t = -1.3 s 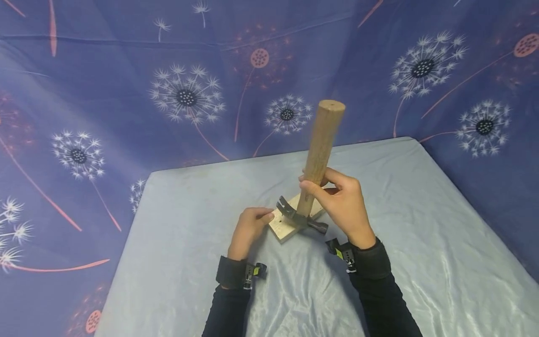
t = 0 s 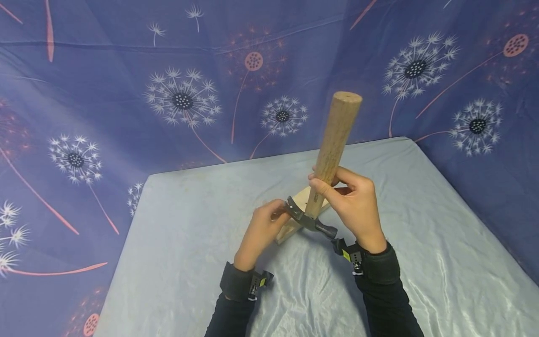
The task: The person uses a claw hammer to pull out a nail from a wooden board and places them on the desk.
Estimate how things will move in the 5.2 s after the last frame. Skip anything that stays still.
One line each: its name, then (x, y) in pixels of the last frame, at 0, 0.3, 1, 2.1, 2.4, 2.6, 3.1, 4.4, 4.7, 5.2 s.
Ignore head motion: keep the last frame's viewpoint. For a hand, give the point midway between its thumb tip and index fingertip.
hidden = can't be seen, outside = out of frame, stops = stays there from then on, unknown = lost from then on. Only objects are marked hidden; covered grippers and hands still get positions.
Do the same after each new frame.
claw hammer with wooden handle: (327, 167) (326, 167) (330, 165) (348, 163) (348, 163) (348, 163) (346, 164) (307, 179) (301, 182) (301, 180)
right hand: (316, 179) (316, 179) (319, 176) (340, 175) (340, 176) (339, 175) (338, 176) (297, 191) (294, 194) (292, 194)

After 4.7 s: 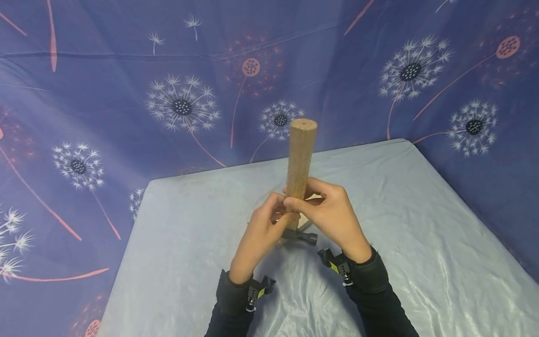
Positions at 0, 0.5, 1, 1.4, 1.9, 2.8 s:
claw hammer with wooden handle: (297, 183) (297, 182) (293, 183) (296, 182) (295, 183) (256, 191)
left hand: (297, 212) (297, 211) (292, 210) (295, 211) (294, 211) (264, 213)
right hand: (290, 196) (288, 195) (284, 195) (287, 195) (287, 195) (307, 190)

